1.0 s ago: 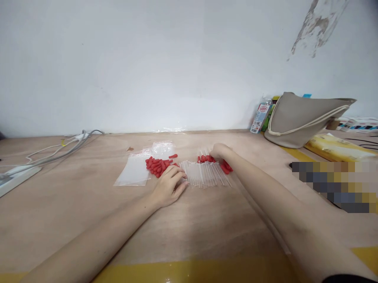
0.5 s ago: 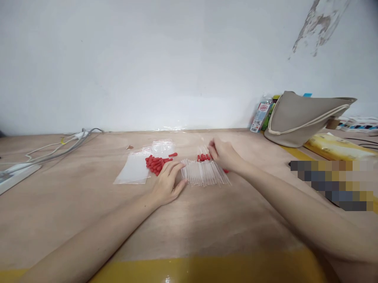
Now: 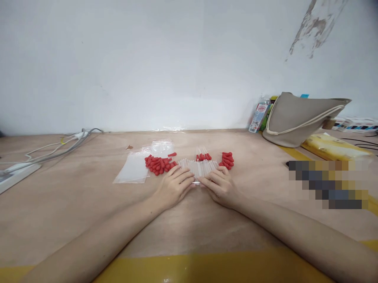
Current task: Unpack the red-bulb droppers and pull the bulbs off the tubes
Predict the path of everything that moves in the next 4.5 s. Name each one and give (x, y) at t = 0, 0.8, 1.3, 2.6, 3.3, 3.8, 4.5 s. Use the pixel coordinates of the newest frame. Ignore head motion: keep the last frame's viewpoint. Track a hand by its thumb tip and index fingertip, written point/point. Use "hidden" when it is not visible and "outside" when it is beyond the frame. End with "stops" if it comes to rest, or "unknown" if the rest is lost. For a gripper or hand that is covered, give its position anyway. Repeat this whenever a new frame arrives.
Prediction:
clear dropper tube: (196, 182) (193, 177) (198, 159) hidden hidden hidden hidden
red rubber bulb: (203, 183) (214, 174) (239, 139) hidden hidden hidden hidden
clear dropper tube: hidden hidden hidden (207, 151) (204, 146) (196, 182) (196, 185)
red rubber bulb: (209, 157) (209, 157) (209, 157) (209, 157) (213, 147) (203, 183) (204, 186)
left hand: (193, 185)/(197, 179) (174, 178)/(179, 175) (200, 164)/(204, 165) (182, 177)/(184, 175) (181, 177)/(184, 164) (189, 185)/(194, 179) (189, 187)/(194, 183)
right hand: (204, 183)/(199, 180) (216, 174)/(214, 172) (237, 141)/(240, 138) (214, 150)/(216, 152) (210, 148)/(209, 144) (203, 183)/(200, 181) (206, 187)/(201, 186)

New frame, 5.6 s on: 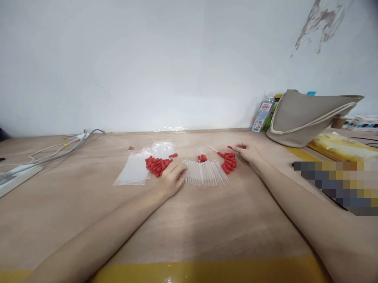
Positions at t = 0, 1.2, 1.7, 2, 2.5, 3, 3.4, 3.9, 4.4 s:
clear dropper tube: (213, 149) (214, 149) (208, 138) (198, 177) (196, 185) (195, 177) (191, 163) (194, 170) hidden
red rubber bulb: (221, 154) (223, 156) (220, 148) (209, 178) (202, 187) (216, 173) (242, 145) (231, 152) (229, 152)
left hand: (184, 171)/(188, 171) (190, 178)/(193, 175) (188, 175)/(190, 162) (192, 181)/(198, 173) (194, 185)/(198, 185) (182, 179)/(186, 176) (185, 169)/(191, 160) (197, 178)/(200, 171) (188, 186)/(191, 178)
right hand: (231, 147)/(233, 148) (219, 154)/(223, 152) (216, 149)/(217, 143) (209, 179)/(206, 177) (202, 186)/(202, 185) (215, 176)/(212, 174) (241, 148)/(241, 142) (233, 156)/(232, 155) (236, 150)/(234, 150)

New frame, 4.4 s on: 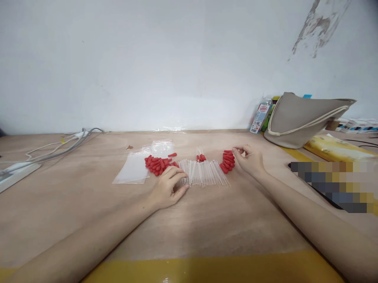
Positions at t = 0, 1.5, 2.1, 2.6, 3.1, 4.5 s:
clear dropper tube: hidden (196, 183) (196, 187) (197, 189) (196, 162) hidden
red rubber bulb: hidden (205, 182) (203, 188) (205, 190) (233, 149) hidden
left hand: (187, 185)/(190, 177) (192, 184)/(196, 179) (192, 188)/(196, 187) (190, 190)/(194, 189) (188, 168)/(196, 162) (202, 181)/(201, 175)
right hand: (234, 150)/(232, 151) (206, 182)/(203, 180) (204, 190)/(200, 188) (207, 192)/(202, 188) (230, 151)/(229, 146) (210, 152)/(210, 154)

